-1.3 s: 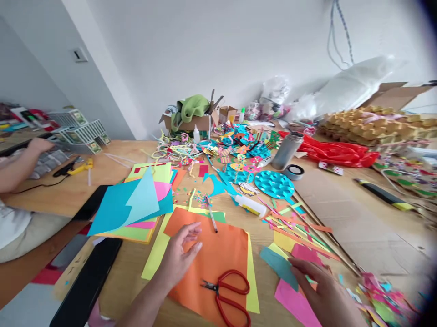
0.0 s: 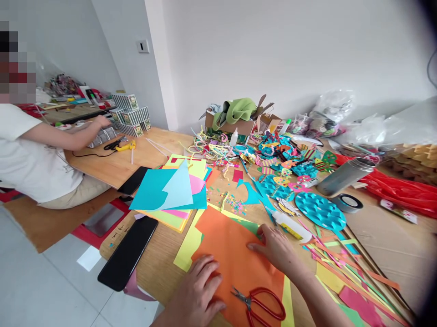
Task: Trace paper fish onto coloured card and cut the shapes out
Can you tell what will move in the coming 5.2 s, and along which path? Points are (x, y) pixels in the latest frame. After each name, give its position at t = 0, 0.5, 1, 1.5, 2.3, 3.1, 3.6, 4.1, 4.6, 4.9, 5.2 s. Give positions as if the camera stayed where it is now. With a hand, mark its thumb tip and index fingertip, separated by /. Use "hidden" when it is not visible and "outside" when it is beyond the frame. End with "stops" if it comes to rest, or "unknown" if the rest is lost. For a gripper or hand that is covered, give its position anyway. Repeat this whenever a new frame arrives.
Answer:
red-handled scissors: (257, 305) (257, 305) (257, 305) (257, 305) (257, 305) (335, 323) (336, 322) stops
stack of orange, green and yellow sheets: (236, 262) (236, 262) (236, 262) (236, 262) (236, 262) (236, 262) (236, 262) (239, 272) (234, 283) (236, 280) (236, 270)
left hand: (218, 299)/(222, 281) (218, 296)/(222, 283) (219, 298)/(222, 284) (221, 299)/(223, 284) (211, 299)/(216, 285) (212, 292)/(216, 284) stops
right hand: (251, 243)/(259, 241) (245, 239)/(247, 222) (245, 235)/(250, 231) (250, 246)/(245, 234) (256, 261)/(260, 241) (329, 307)/(337, 317) (240, 231)/(247, 218) (243, 244)/(241, 237) (253, 265)/(239, 263) (252, 256)/(244, 251) (246, 253)/(245, 238)

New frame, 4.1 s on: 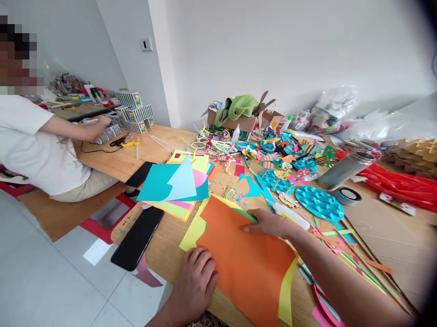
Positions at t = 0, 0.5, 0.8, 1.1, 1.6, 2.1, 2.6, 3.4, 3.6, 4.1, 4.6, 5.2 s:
stack of orange, green and yellow sheets: (240, 256) (237, 266) (239, 264) (239, 256) (244, 262) (254, 254) (236, 228) (207, 154) (187, 129) (169, 172) (175, 181) (175, 182)
teal card sheet with curved cutouts: (159, 183) (159, 183) (159, 183) (159, 183) (159, 183) (159, 183) (159, 183) (159, 183) (159, 183) (159, 183) (159, 183) (200, 188)
left hand: (214, 271)/(219, 268) (215, 271)/(221, 268) (214, 271)/(220, 267) (214, 271)/(221, 267) (214, 272)/(220, 269) (191, 260)/(183, 239) (218, 234)/(212, 222) (180, 159)/(181, 151) (161, 139)/(164, 132) (156, 174)/(158, 169) (161, 174)/(161, 174) (157, 177)/(154, 173)
right hand: (244, 231)/(243, 226) (253, 249)/(240, 248) (253, 242)/(245, 238) (247, 240)/(246, 227) (253, 237)/(246, 232) (263, 230)/(248, 219) (249, 226)/(243, 218) (234, 154)/(232, 147) (211, 134)/(210, 128) (183, 176)/(184, 176) (206, 174)/(208, 178) (203, 183)/(206, 184)

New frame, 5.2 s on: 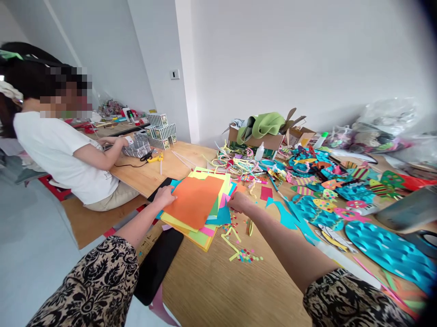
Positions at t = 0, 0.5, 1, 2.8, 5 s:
stack of orange, green and yellow sheets: (195, 201) (194, 200) (191, 198) (194, 211) (194, 211)
teal card sheet with curved cutouts: (223, 213) (222, 213) (221, 215) (234, 226) (316, 275)
left hand: (177, 194)/(174, 190) (181, 199)/(183, 190) (215, 219)/(219, 207) (206, 211)/(210, 203) (228, 229)/(246, 216)

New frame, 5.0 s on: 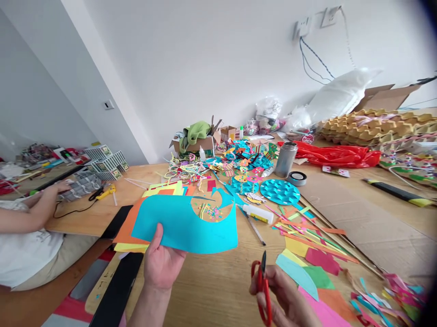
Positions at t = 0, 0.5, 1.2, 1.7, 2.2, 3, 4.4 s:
red-handled scissors: hidden (263, 276) (265, 267) (280, 247) (247, 245) (234, 249) (231, 218)
teal card sheet with curved cutouts: (179, 223) (178, 227) (197, 225) (198, 228) (202, 229) (200, 230) (211, 202)
left hand: (159, 226)/(165, 209) (152, 219)/(165, 206) (171, 209)/(188, 201) (187, 207)/(202, 201) (195, 209)/(215, 207) (193, 210)/(213, 209) (206, 191)/(217, 190)

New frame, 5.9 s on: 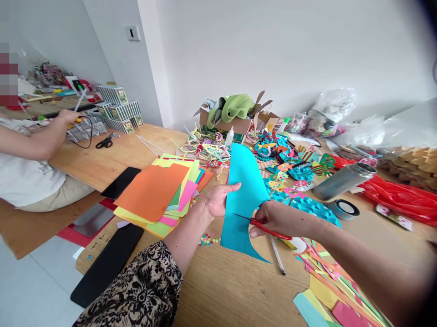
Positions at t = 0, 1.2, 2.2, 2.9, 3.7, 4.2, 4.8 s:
red-handled scissors: (264, 227) (252, 251) (247, 231) (246, 233) (245, 232) (245, 228) (247, 227)
teal card sheet with curved cutouts: (242, 200) (220, 177) (210, 172) (214, 175) (214, 176) (216, 175) (219, 175)
left hand: (241, 185)/(255, 192) (203, 156)/(226, 152) (196, 155)/(215, 151) (200, 156)/(221, 154) (202, 157)/(220, 154) (205, 158)/(223, 156) (218, 169)/(219, 156)
right hand: (247, 236)/(271, 232) (233, 246)/(233, 246) (229, 227)/(242, 237) (227, 228)/(237, 238) (226, 228)/(241, 236) (226, 225)/(240, 234) (229, 221)/(251, 230)

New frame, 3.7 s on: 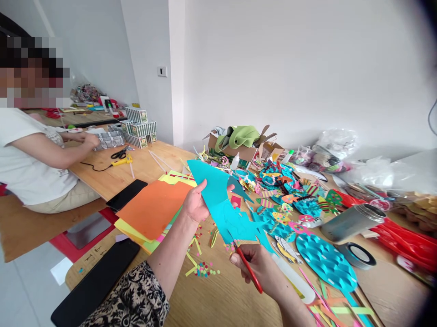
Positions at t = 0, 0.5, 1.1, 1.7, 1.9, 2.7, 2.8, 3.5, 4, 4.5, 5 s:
red-handled scissors: (246, 264) (246, 260) (248, 259) (249, 261) (249, 261) (250, 260) (250, 260) (248, 259) (247, 256) (250, 256) (253, 257)
teal card sheet with curved cutouts: (218, 199) (220, 198) (224, 199) (225, 198) (226, 198) (229, 200) (230, 200) (231, 201) stops
left hand: (209, 179)/(225, 178) (212, 181)/(228, 181) (223, 193)/(225, 180) (227, 193)/(228, 179) (227, 193)/(229, 179) (228, 195)/(230, 183) (230, 196)/(231, 183) (231, 196)/(233, 183) (234, 197)/(236, 184) stops
right hand: (226, 257)/(241, 269) (226, 253)/(241, 266) (229, 249)/(252, 264) (230, 251)/(240, 264) (230, 252)/(242, 264) (230, 251)/(244, 264) (230, 252)/(244, 264) (229, 258)/(241, 265) (230, 259)/(240, 265) (229, 258)/(243, 265) (240, 259)/(243, 266)

